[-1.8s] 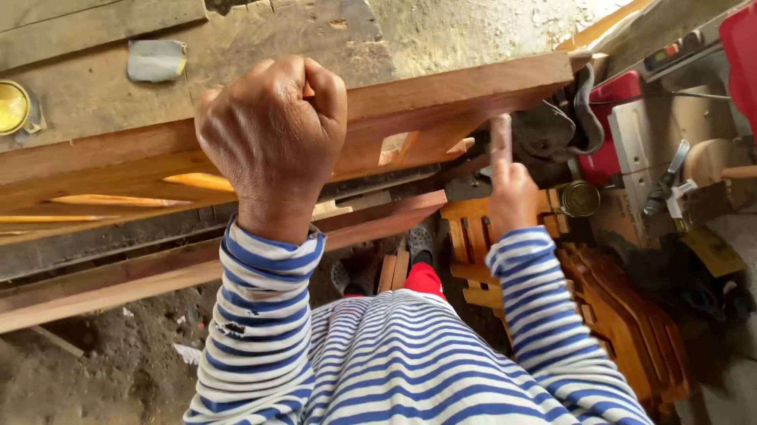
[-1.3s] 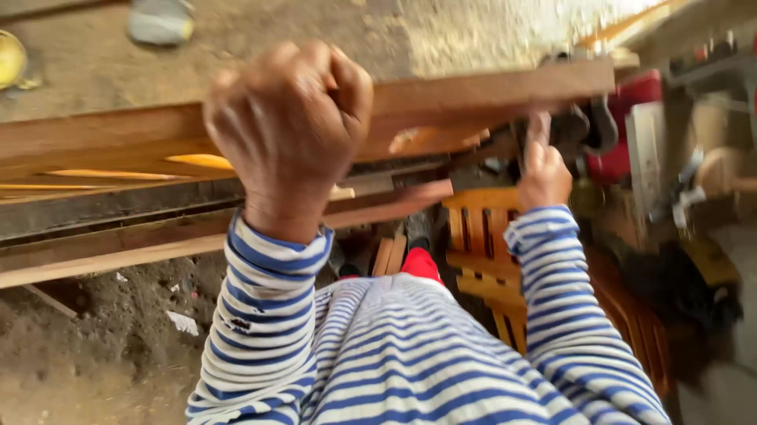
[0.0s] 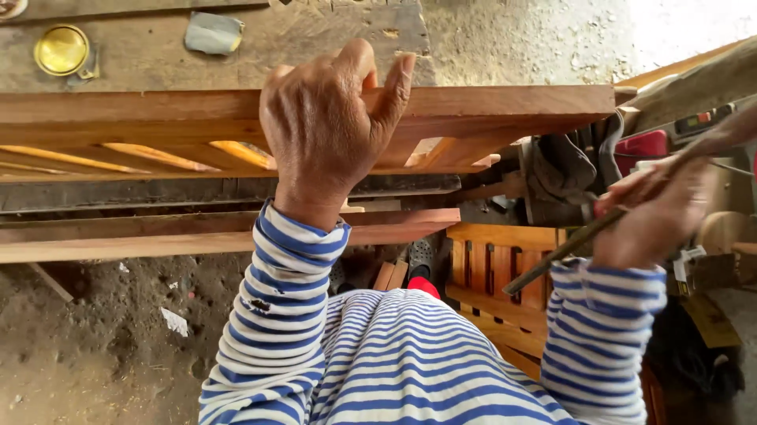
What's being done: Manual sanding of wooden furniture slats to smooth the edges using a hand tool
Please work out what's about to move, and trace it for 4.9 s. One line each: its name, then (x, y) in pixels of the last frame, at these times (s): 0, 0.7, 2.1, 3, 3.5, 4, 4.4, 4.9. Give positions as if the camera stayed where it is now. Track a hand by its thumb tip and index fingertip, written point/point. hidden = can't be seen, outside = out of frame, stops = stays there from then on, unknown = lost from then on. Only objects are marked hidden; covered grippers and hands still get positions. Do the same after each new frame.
sandpaper-wrapped metal file: (639, 195) (364, 69) outside outside outside (413, 9) (406, 0) (340, 6)
long slatted wooden panel: (242, 132) (179, 135) (141, 131) (182, 130) (184, 132) (194, 131) (180, 138) (168, 145)
left hand: (408, 59)/(363, 95) (405, 87)/outside (383, 102)/outside (418, 62)/outside (415, 54)/outside (409, 55)/outside (410, 55)/outside (372, 58)/(307, 9)
right hand: (705, 155)/(652, 176) outside/(349, 6) outside (403, 14)/(395, 0) (417, 208)/(424, 162) (397, 202)/(419, 158) (447, 209)/(436, 201) (392, 54)/(449, 99)

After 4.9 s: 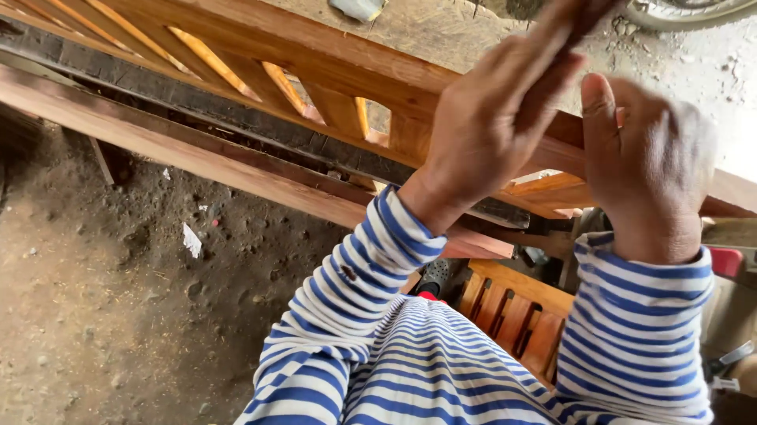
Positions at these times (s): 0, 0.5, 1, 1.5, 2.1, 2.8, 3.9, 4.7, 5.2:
sandpaper-wrapped metal file: (585, 24) (392, 216) (436, 173) (451, 152) (454, 143) (398, 207) (369, 174) (268, 146) (198, 149)
long slatted wooden panel: (331, 85) (349, 85) (359, 92) (373, 93) (385, 84) (376, 78) (353, 81) (255, 39) (262, 44)
left hand: (574, 80)/(564, 16) (368, 272)/(363, 242) (423, 219)/(416, 188) (447, 186)/(438, 157) (444, 174)/(449, 135) (382, 254)/(377, 225) (358, 210)/(355, 182) (250, 191)/(249, 162) (201, 196)/(204, 176)
right hand: (588, 83)/(609, 143) (520, 137)/(596, 147) (525, 122)/(597, 133) (525, 129)/(593, 131) (529, 123)/(595, 119) (536, 119)/(608, 128) (527, 127)/(596, 135) (452, 90)/(523, 96) (473, 84)/(543, 100)

